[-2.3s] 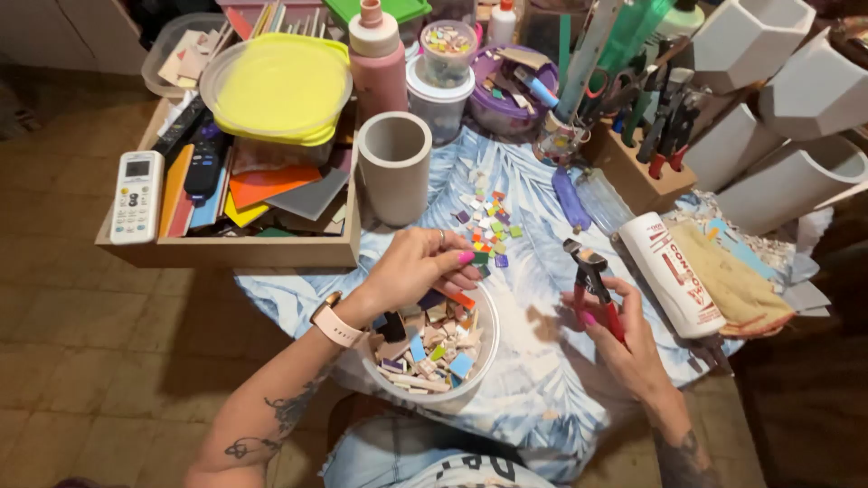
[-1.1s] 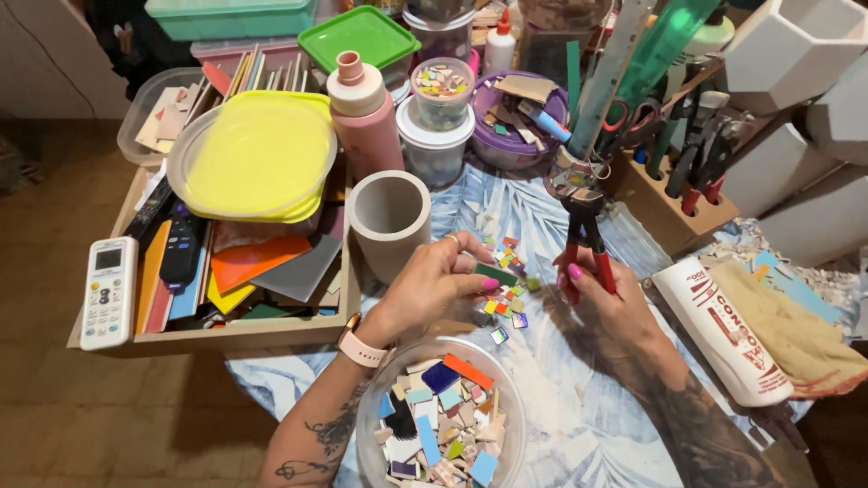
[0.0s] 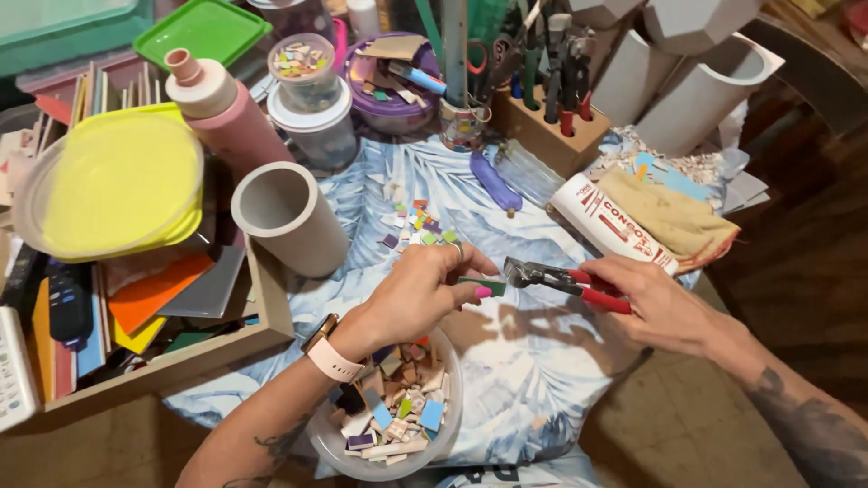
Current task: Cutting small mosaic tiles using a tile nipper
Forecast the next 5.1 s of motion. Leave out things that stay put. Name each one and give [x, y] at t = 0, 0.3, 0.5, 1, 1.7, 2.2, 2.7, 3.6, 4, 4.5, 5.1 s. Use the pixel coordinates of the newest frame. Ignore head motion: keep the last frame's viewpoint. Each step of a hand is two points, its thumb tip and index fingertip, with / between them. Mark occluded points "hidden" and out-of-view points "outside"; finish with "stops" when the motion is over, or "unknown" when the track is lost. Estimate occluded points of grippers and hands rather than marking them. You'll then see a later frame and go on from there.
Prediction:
red-handled tile nipper: [556, 281] [561, 285] [558, 288] [557, 289] [562, 294] [566, 293] [558, 301] stops
left hand: [480, 287]/[491, 282] [493, 293]/[496, 290] [491, 297]/[496, 291] [491, 294]/[493, 292] [492, 294]/[502, 299] [489, 293]/[499, 298] [494, 290]/[495, 311] [488, 297]/[499, 305] [486, 296]/[496, 305] stops
right hand: [588, 301]/[576, 274] [594, 306]/[577, 279] [588, 305]/[571, 282] [597, 309]/[573, 288] [596, 322]/[588, 301] [601, 322]/[597, 302] [588, 318]/[570, 300] [594, 327]/[563, 289] [590, 328]/[561, 292] stops

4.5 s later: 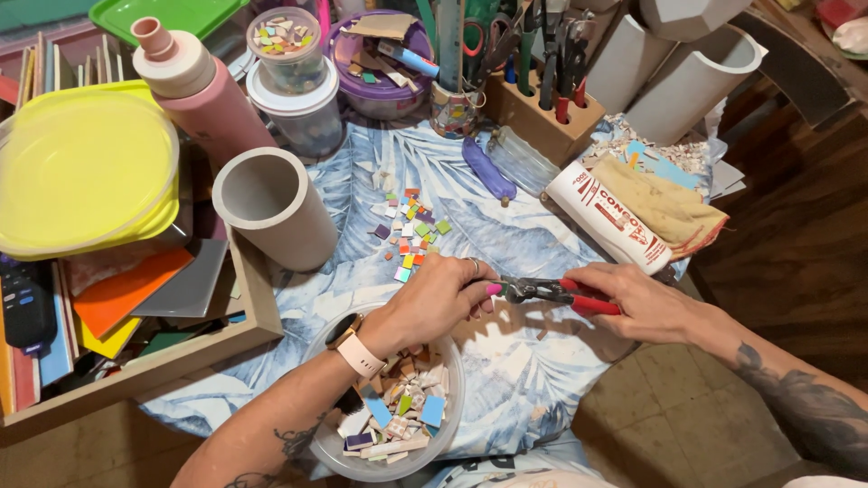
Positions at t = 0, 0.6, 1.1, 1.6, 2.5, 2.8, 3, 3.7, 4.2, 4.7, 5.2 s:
red-handled tile nipper: [553, 291] [553, 293] [552, 291] [553, 293] [556, 285] [574, 272] [575, 269] [570, 265] [536, 258] [531, 261] [530, 267]
dark green tile strip: [499, 287] [498, 289] [498, 289] [498, 289] [495, 282] [479, 255] [479, 256] [484, 261] [483, 275] [485, 268] [484, 267]
left hand: [490, 285]/[498, 295] [490, 287]/[496, 296] [489, 286]/[496, 294] [490, 287]/[499, 296] [488, 281]/[498, 289] [475, 274]/[492, 257] [474, 276]/[492, 257] [474, 275]/[497, 259] [472, 270]/[472, 272] [471, 264]/[475, 268] [470, 263]/[473, 267]
right hand: [590, 318]/[561, 282] [588, 318]/[558, 283] [587, 316]/[559, 282] [587, 317]/[560, 284] [586, 311]/[566, 286] [576, 307]/[565, 289] [575, 308]/[569, 299] [564, 302]/[563, 296] [563, 284]/[545, 251] [562, 289]/[541, 250] [564, 295]/[540, 260]

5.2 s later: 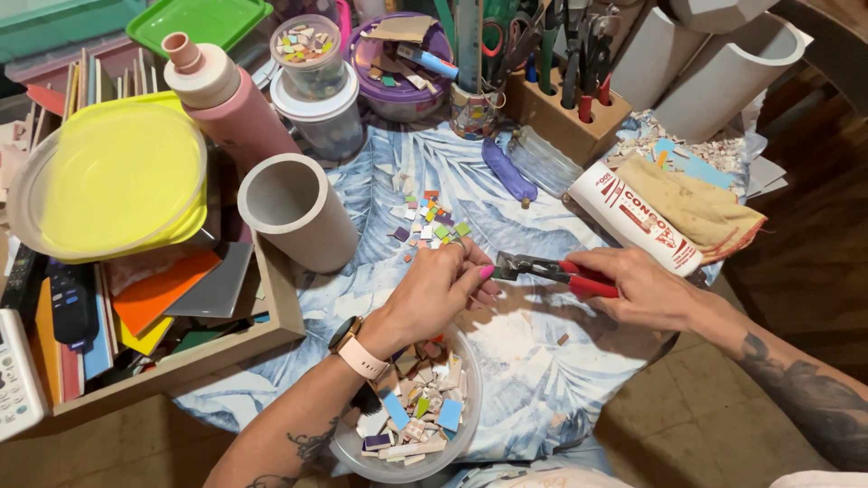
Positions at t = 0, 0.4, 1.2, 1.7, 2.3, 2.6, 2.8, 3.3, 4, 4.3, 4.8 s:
red-handled tile nipper: [551, 271] [552, 270] [559, 289] [557, 287] [570, 283] [577, 276] [582, 270] [567, 290] stops
dark green tile strip: [502, 272] [493, 272] [504, 288] [491, 283] [499, 274] [498, 269] [497, 267] [516, 281] [515, 288] stops
left hand: [487, 268]/[491, 272] [481, 252]/[473, 277] [497, 288]/[485, 301] [486, 284]/[483, 290] [487, 273]/[492, 282] [485, 275]/[495, 283] [483, 271]/[493, 279] [515, 277]/[509, 296] [511, 284]/[502, 299] [511, 284]/[506, 303] [516, 287]/[502, 309]
right hand: [586, 301]/[561, 264] [586, 300]/[566, 275] [592, 314]/[575, 289] [587, 302]/[580, 280] [601, 311]/[581, 272] [601, 305]/[584, 268] [604, 304]/[589, 265] [587, 317]/[572, 282] [591, 321]/[565, 278] [589, 320]/[568, 283] [598, 320]/[571, 280]

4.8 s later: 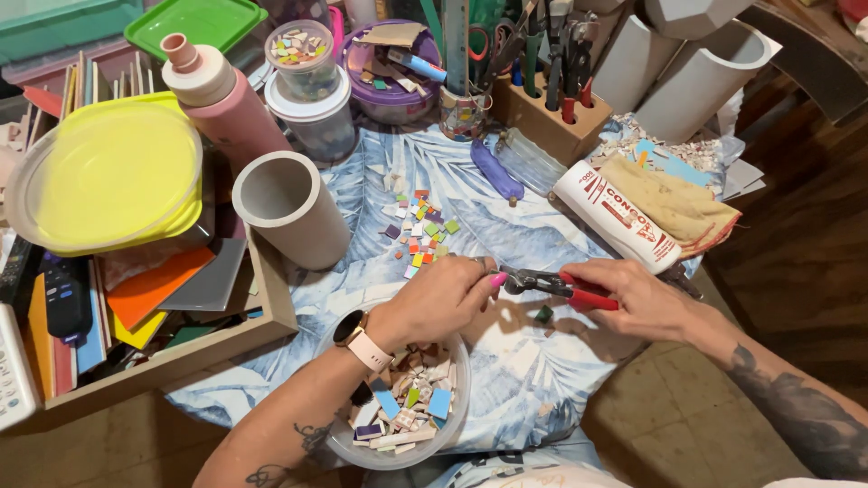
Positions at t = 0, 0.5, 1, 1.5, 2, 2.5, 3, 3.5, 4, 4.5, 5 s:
red-handled tile nipper: [555, 285] [552, 278] [555, 280] [614, 262] [609, 267] [635, 256] [637, 252] [622, 257] [611, 255] [621, 251] [620, 260]
dark green tile strip: [505, 279] [502, 268] [505, 270] [487, 261] [473, 254] [463, 249] stops
small dark green tile square: [544, 314] [544, 314] [544, 314] [544, 314] [544, 314] hidden hidden hidden [539, 287] stops
left hand: [500, 277]/[488, 299] [494, 265]/[487, 301] [494, 264]/[490, 301] [464, 235]/[460, 242] [517, 289]/[509, 274] [540, 325]/[543, 310] [525, 337]/[530, 331] [552, 317]/[548, 309] [530, 282]/[528, 267] [537, 293]/[540, 284] [536, 289]/[540, 289]
right hand: [581, 310]/[554, 273] [574, 307]/[552, 266] [579, 308]/[559, 276] [602, 296]/[587, 283] [596, 298]/[586, 280] [610, 290]/[595, 274] [613, 287]/[596, 269] [606, 293]/[595, 276] [536, 313]/[560, 274] [552, 290]/[569, 260] [548, 303]/[570, 263]

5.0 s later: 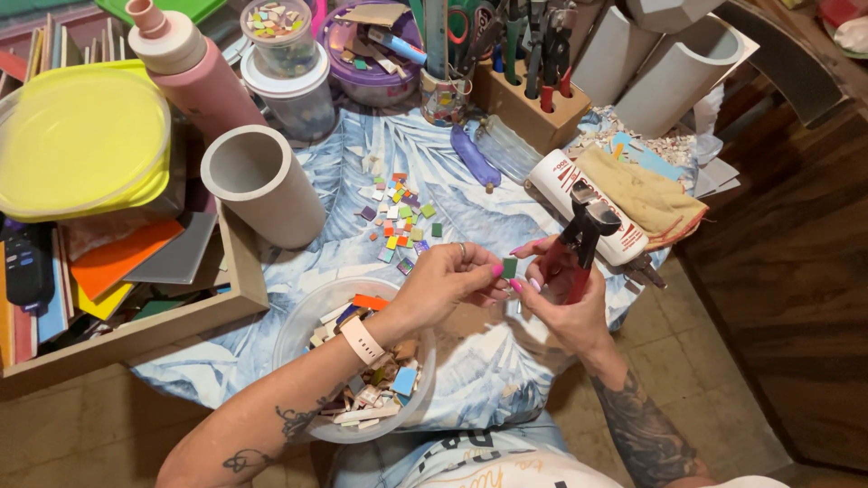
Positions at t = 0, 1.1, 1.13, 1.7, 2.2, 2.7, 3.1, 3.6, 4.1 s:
red-handled tile nipper: [580, 244] [593, 236] [592, 236] [630, 243] [683, 261] [582, 266] [527, 249] [535, 253] [543, 247]
small dark green tile square: [510, 267] [444, 205] stops
left hand: [500, 270]/[505, 271] [427, 202]/[438, 195] [424, 203]/[433, 198] [526, 310]/[521, 285] [612, 338]/[578, 341] [329, 295]/[333, 262] [350, 327]/[342, 326] [386, 319]/[375, 314] [349, 312]/[351, 308]
right hand: [510, 285]/[533, 246] [536, 279]/[553, 251] [538, 279]/[554, 252] [578, 282]/[586, 256] [616, 299]/[622, 266] [527, 291]/[535, 278] [487, 282]/[493, 264] [491, 283]/[497, 264] [497, 285]/[502, 263]

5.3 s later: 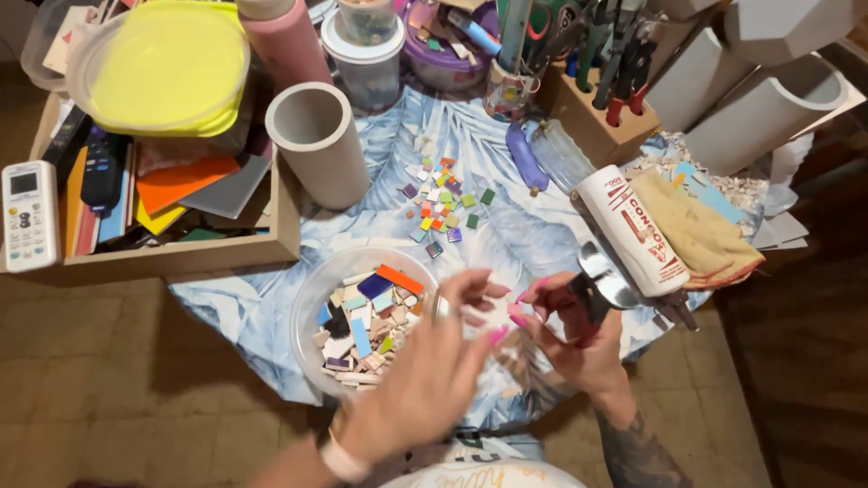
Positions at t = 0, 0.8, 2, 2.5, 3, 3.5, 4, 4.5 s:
red-handled tile nipper: [597, 291] [623, 302] [608, 318] stops
pale pink tile strip: [521, 309] [519, 286] [544, 298] stops
left hand: [497, 328]/[491, 276] [550, 293]/[542, 322] [545, 290]/[549, 317] [552, 294]/[539, 322] [555, 297]/[544, 326] [555, 298]/[542, 336] stops
right hand: [516, 319]/[542, 293] [640, 332]/[629, 300] [651, 345]/[632, 332] [634, 340]/[632, 330] [651, 345]/[641, 338] [647, 346]/[632, 334] [650, 346]/[650, 344] [643, 349]/[623, 325]

